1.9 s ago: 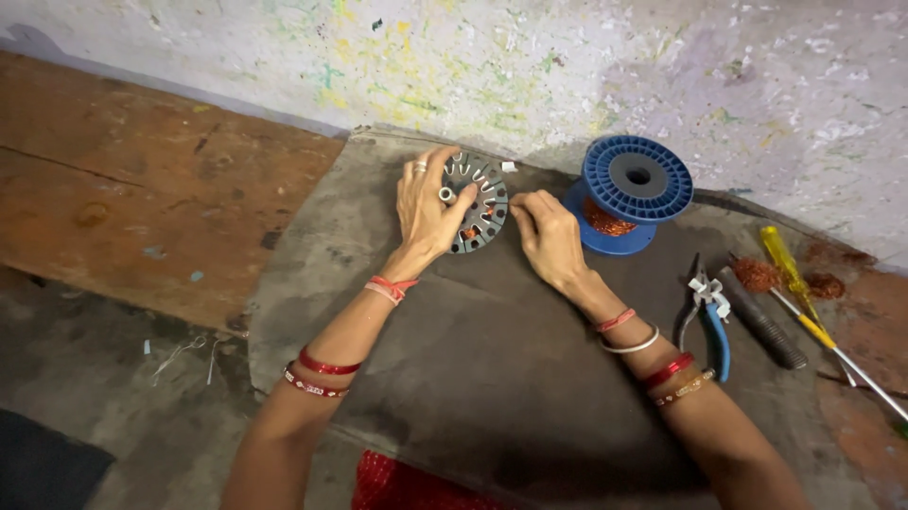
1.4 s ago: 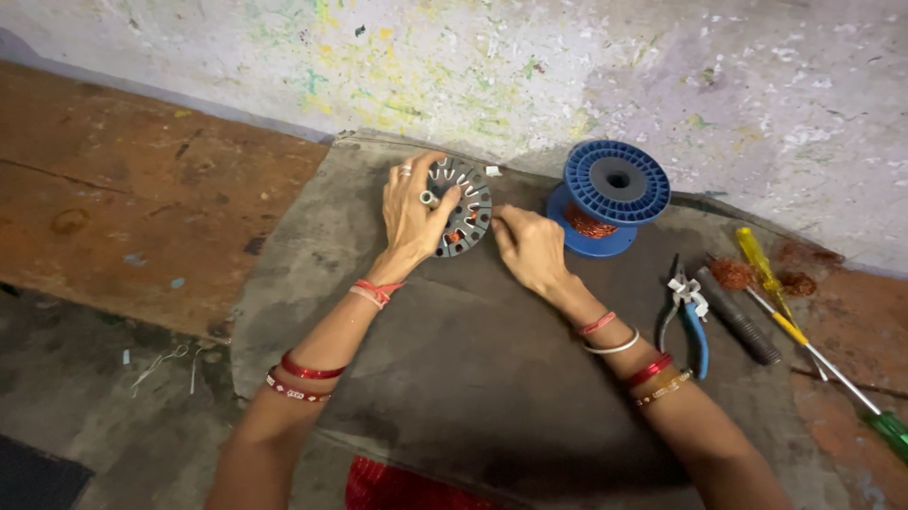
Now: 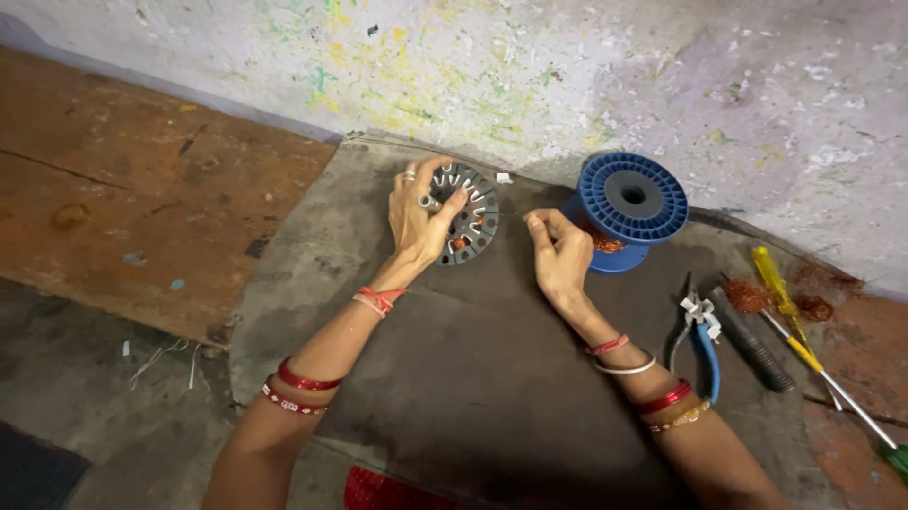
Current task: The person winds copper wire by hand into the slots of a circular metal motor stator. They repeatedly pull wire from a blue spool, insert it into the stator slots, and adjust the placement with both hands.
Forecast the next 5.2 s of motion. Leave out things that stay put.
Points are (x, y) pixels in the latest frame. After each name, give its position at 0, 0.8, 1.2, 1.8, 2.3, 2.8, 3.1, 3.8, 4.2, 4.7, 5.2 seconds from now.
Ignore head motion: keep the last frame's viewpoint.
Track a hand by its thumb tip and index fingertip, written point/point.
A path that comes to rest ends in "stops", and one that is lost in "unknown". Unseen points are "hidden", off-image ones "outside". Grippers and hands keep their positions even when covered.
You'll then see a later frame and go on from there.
thin copper wire strand: (524, 217) (508, 222) (503, 222) (505, 227) (507, 249) (485, 255) (498, 238) (508, 233) (498, 238) (488, 247) (503, 241)
right hand: (536, 219)/(533, 218) (518, 248)/(513, 212) (509, 237)/(506, 210) (516, 230)/(513, 224) (525, 246)/(512, 247) (488, 258)/(493, 271) (503, 246)/(503, 204) (511, 242)/(516, 214) (501, 241)/(516, 253) (498, 254)/(491, 243) (506, 249)/(525, 188)

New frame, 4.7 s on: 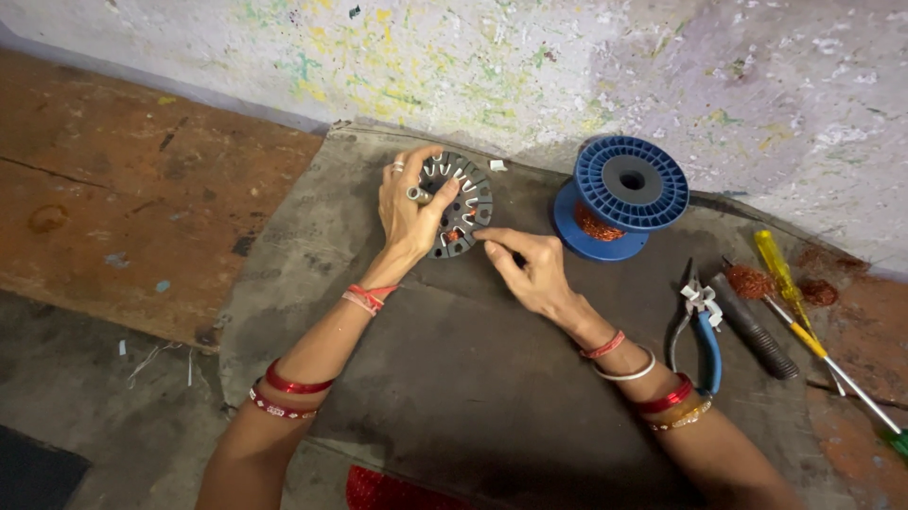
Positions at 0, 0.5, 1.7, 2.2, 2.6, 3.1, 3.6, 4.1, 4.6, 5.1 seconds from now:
thin copper wire strand: (481, 238) (496, 231) (500, 234) (499, 240) (501, 236) (499, 219) (496, 223) (496, 244) (484, 226) (488, 203)
right hand: (491, 245)/(483, 234) (499, 239)/(517, 175) (504, 236)/(530, 260) (504, 243)/(533, 269) (511, 249)/(525, 189) (503, 235)/(507, 186) (500, 228)/(507, 225) (499, 245)/(516, 257) (493, 251)/(487, 204) (514, 236)/(493, 199)

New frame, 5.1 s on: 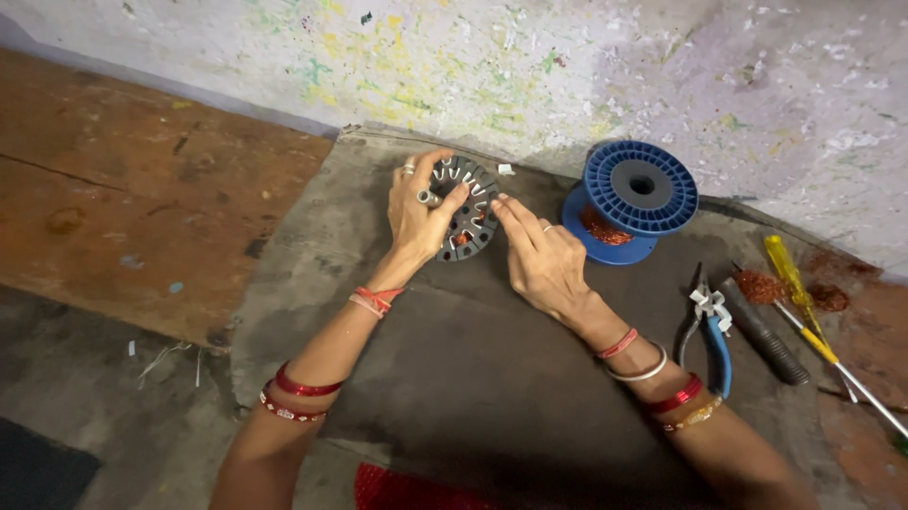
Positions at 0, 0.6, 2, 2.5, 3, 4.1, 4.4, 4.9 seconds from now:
thin copper wire strand: (494, 205) (506, 216) (521, 209) (516, 219) (495, 251) (501, 224) stops
right hand: (520, 239)/(499, 202) (514, 235)/(509, 201) (530, 208)/(537, 214) (522, 220)/(555, 244) (498, 254)/(516, 257) (505, 230)/(510, 225) (510, 224)/(515, 222) (510, 230)/(528, 250)

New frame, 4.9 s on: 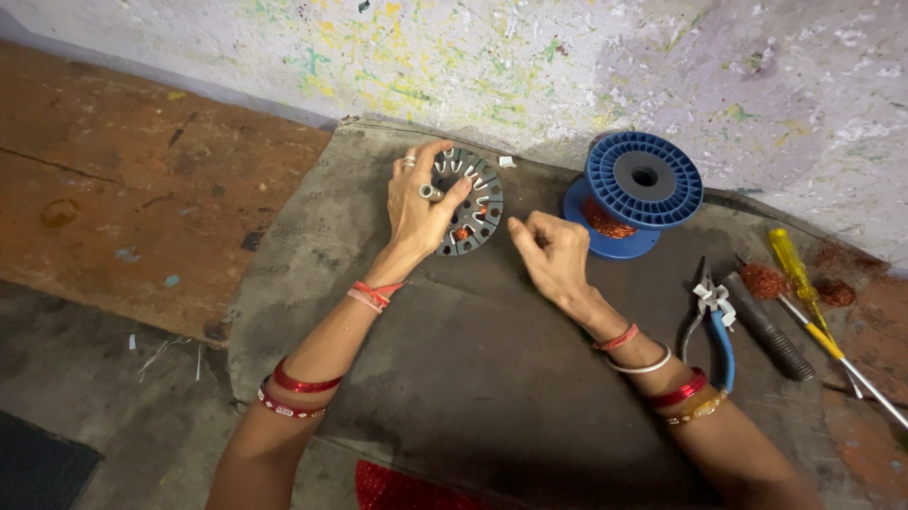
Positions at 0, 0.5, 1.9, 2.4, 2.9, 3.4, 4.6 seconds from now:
right hand: (513, 222)/(532, 242) (523, 210)/(535, 233) (504, 231)/(514, 225) (503, 231)/(507, 225) (507, 228)/(526, 217) (510, 222)/(531, 210) (502, 233)/(525, 242)

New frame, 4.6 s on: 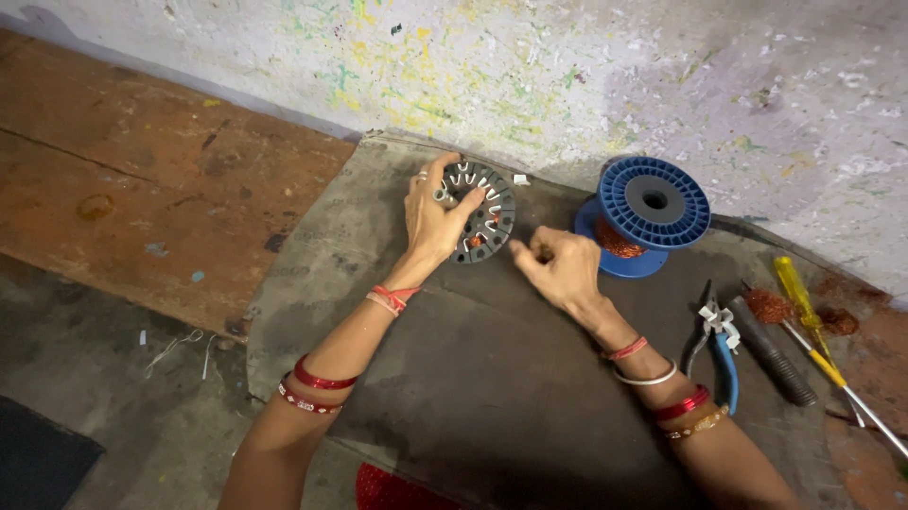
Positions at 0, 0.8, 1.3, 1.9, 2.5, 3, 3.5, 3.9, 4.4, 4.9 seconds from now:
thin copper wire strand: (511, 242) (491, 289) (512, 260) (493, 233) (530, 285) (486, 272) (507, 282) (596, 265) (586, 282) (579, 282)
left hand: (482, 193)/(457, 158) (496, 213)/(488, 186) (476, 267)/(469, 272) (361, 219)/(382, 236) (527, 297)/(518, 257) (445, 257)/(447, 247) (467, 270)/(472, 245) (578, 267)/(587, 269) (573, 282)/(578, 290) (569, 280)/(573, 289)
right hand: (515, 246)/(537, 256) (497, 300)/(499, 289) (594, 243)/(572, 246) (620, 238)/(601, 236) (515, 295)/(504, 282) (532, 274)/(529, 277) (511, 287)/(517, 289) (478, 322)/(483, 313) (591, 155)/(619, 153) (590, 211)/(628, 155)

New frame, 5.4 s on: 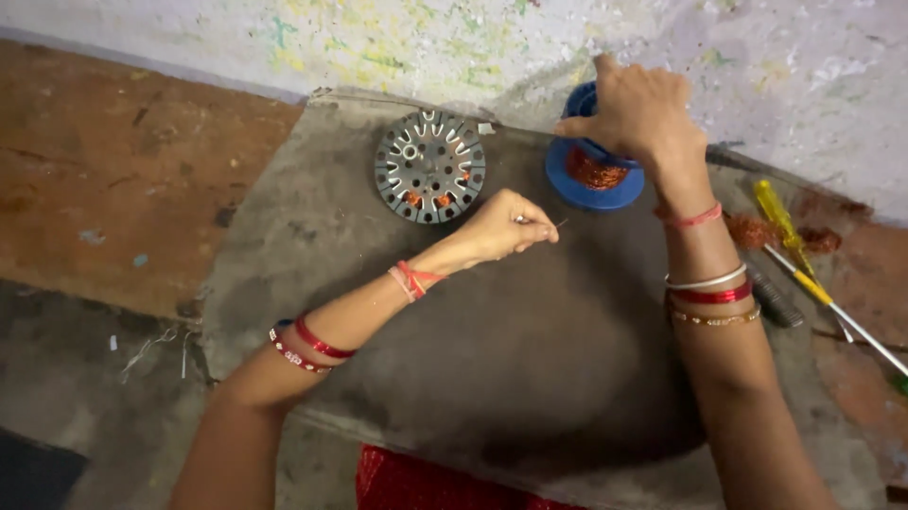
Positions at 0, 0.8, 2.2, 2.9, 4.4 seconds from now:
blue spool of copper wire: (607, 147) (603, 149) (615, 150) (619, 157) (623, 158)
thin copper wire strand: (560, 225) (556, 231) (546, 212) (545, 195) (568, 255)
left hand: (548, 231)/(552, 239) (549, 235)/(550, 240) (534, 207)/(549, 213) (538, 192)/(542, 198) (550, 275)/(540, 267)
right hand: (558, 136)/(606, 73) (630, 180)/(608, 96) (600, 111)/(618, 72) (558, 195)/(562, 184) (575, 111)/(648, 77)

